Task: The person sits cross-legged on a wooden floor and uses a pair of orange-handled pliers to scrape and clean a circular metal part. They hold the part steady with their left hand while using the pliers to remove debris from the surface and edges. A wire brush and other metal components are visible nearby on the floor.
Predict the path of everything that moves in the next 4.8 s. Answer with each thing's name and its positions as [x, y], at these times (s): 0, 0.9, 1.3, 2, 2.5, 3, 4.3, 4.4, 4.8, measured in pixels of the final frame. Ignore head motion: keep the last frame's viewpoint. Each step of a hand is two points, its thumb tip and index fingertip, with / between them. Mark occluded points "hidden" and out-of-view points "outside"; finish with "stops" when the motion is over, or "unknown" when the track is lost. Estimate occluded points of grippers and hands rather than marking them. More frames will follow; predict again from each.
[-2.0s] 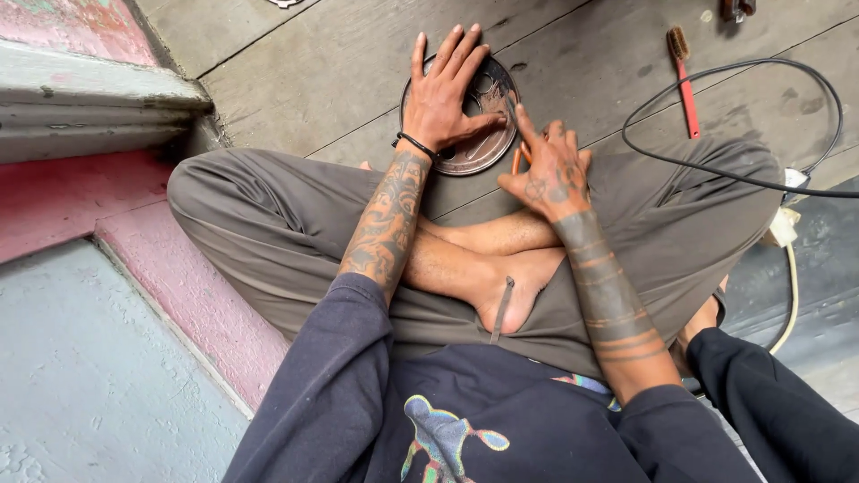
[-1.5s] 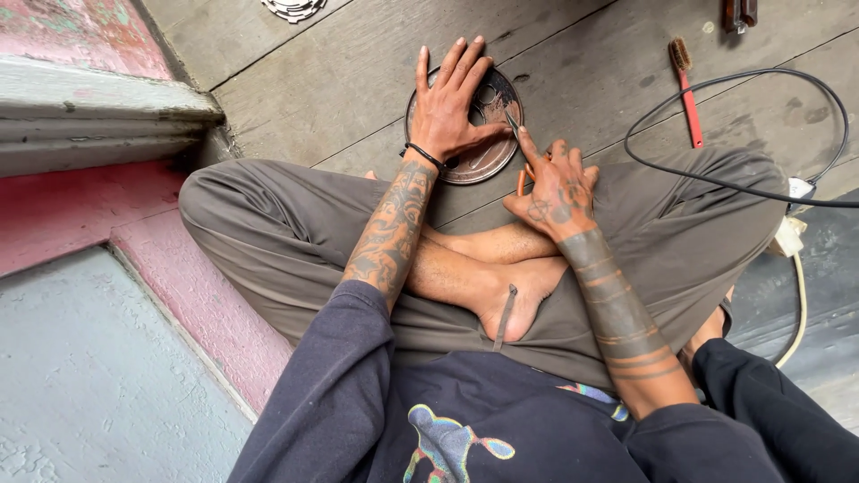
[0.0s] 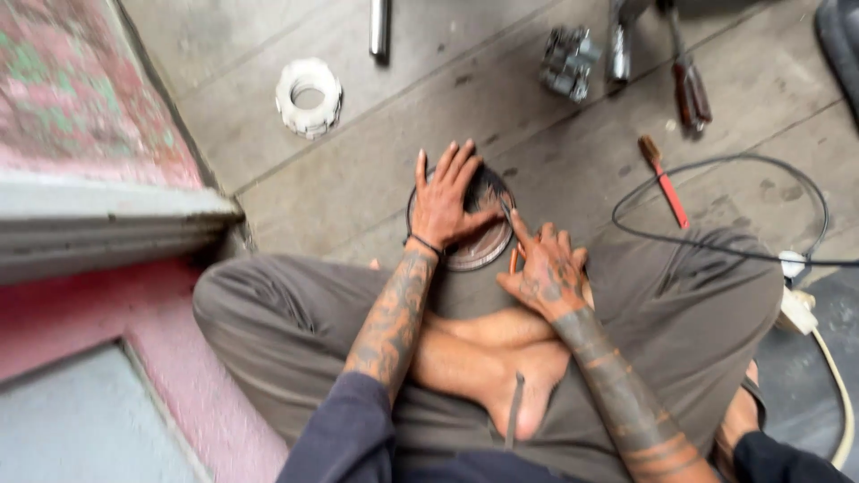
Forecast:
orange-handled scissor-like pliers: [517, 248] [515, 248] [519, 247] [522, 284] [533, 282] [567, 296] [514, 200] [519, 205] [513, 187]
round rusty metal plate with holes: [462, 217] [460, 219] [464, 228] [464, 267] [468, 256] [461, 215] [445, 200] [445, 192] [450, 145]
left hand: [502, 216]/[481, 159] [501, 219]/[477, 163] [506, 229]/[480, 172] [501, 259]/[480, 205] [496, 280]/[465, 213] [489, 234]/[458, 178] [451, 217]/[437, 162] [446, 198]/[444, 132] [461, 148]/[458, 80]
right hand: [500, 276]/[516, 216] [498, 276]/[513, 217] [505, 275]/[516, 218] [514, 312]/[520, 249] [522, 303]/[523, 246] [618, 310]/[562, 230] [507, 213]/[507, 160] [502, 215]/[499, 153] [502, 195]/[496, 156]

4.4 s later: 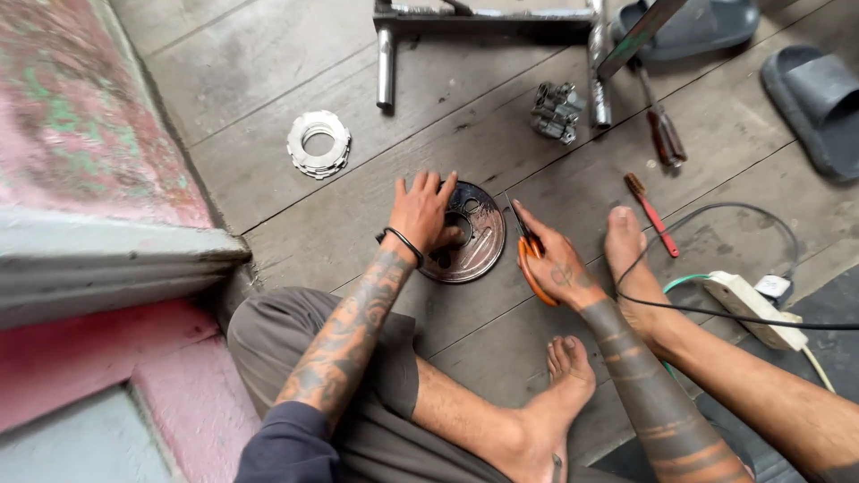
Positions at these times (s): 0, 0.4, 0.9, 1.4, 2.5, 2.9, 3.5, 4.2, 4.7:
orange-handled scissor-like pliers: [530, 248] [523, 227] [509, 219] [512, 224] [516, 194] stops
round rusty metal plate with holes: [456, 231] [459, 188] [454, 170] [460, 184] [466, 142] [462, 143] stops
left hand: [457, 236]/[453, 174] [470, 190]/[464, 123] [492, 176]/[470, 114] [492, 191]/[471, 146] [486, 159]/[484, 98] [497, 161]/[489, 104] [504, 161]/[489, 105] stops
right hand: [514, 259]/[508, 198] [512, 235]/[504, 196] [507, 230]/[497, 186] [509, 233]/[502, 190] [515, 202]/[509, 161] [512, 210]/[509, 171] [509, 208]/[505, 172] stops

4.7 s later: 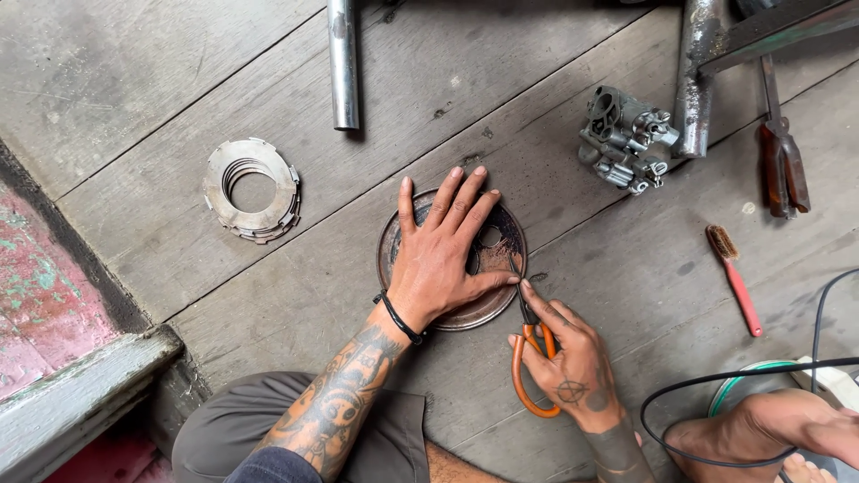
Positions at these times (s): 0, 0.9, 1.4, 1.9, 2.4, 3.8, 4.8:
left hand: [521, 285]/[497, 190] [520, 285]/[496, 192] [521, 278]/[497, 192] [520, 277]/[496, 194] [515, 290]/[497, 197] [505, 292]/[498, 200] [506, 285]/[499, 201]

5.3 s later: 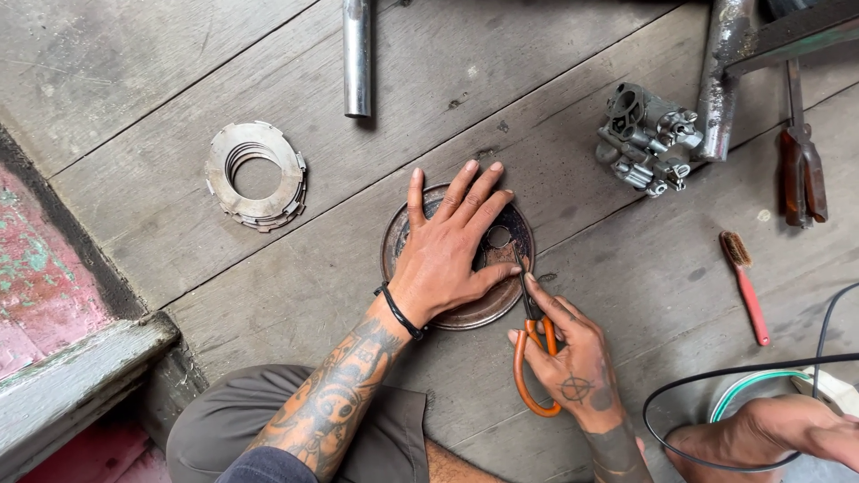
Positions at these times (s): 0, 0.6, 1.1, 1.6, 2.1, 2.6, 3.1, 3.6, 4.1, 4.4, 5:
orange-handled scissor-like pliers: [536, 327] [538, 328] [537, 327] [538, 331] [541, 334] [542, 337] [542, 338] [541, 339] [541, 340] [537, 340] [541, 348]
left hand: [518, 273]/[508, 192] [525, 274]/[507, 193] [524, 276]/[508, 194] [524, 283]/[508, 195] [527, 288]/[510, 194] [524, 287]/[508, 195] [521, 288]/[506, 197] [516, 288]/[506, 197] [516, 291]/[506, 197] [513, 293]/[508, 197] [510, 302]/[509, 199]
right hand: [516, 338]/[528, 277] [519, 339]/[529, 277] [516, 339]/[528, 278] [518, 342]/[528, 283] [523, 346]/[530, 287] [522, 351]/[528, 289] [521, 352]/[526, 290] [520, 353]/[524, 292] [524, 354]/[524, 294] [518, 356]/[522, 294] [522, 364]/[519, 304]

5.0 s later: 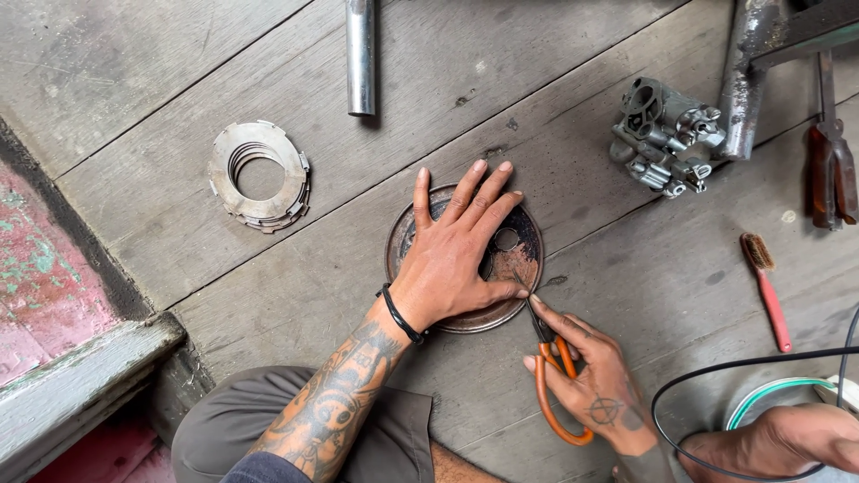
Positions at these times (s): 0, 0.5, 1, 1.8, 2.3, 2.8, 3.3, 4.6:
left hand: [520, 301]/[519, 195] [524, 295]/[516, 195] [532, 288]/[513, 195] stops

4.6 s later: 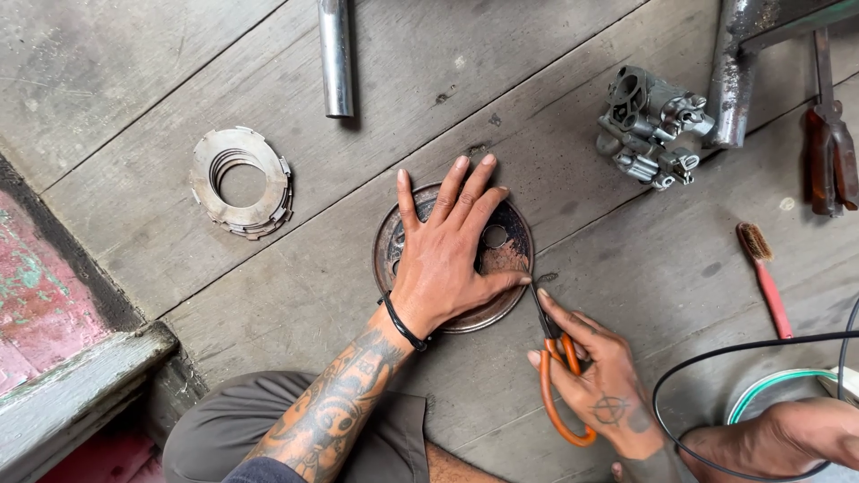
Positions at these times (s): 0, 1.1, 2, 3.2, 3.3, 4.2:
orange-handled scissor-like pliers: [556, 345] [555, 344] [549, 343] [631, 325] [634, 323] [575, 354]
round rusty metal plate with holes: [454, 256] [456, 257] [457, 258] [482, 256] [486, 251] [474, 239]
red-handled wire brush: [765, 279] [765, 279] [765, 279] [765, 279] [765, 279] [508, 389]
left hand: [530, 286]/[503, 190] [531, 281]/[505, 192] [505, 295]/[506, 191] [473, 303]/[435, 165] [493, 303]/[425, 186] [433, 259]/[465, 168]
right hand: [536, 360]/[539, 296] [535, 361]/[540, 293] [532, 356]/[537, 291] [605, 328]/[644, 272] [612, 320]/[647, 265] [559, 334]/[553, 305]

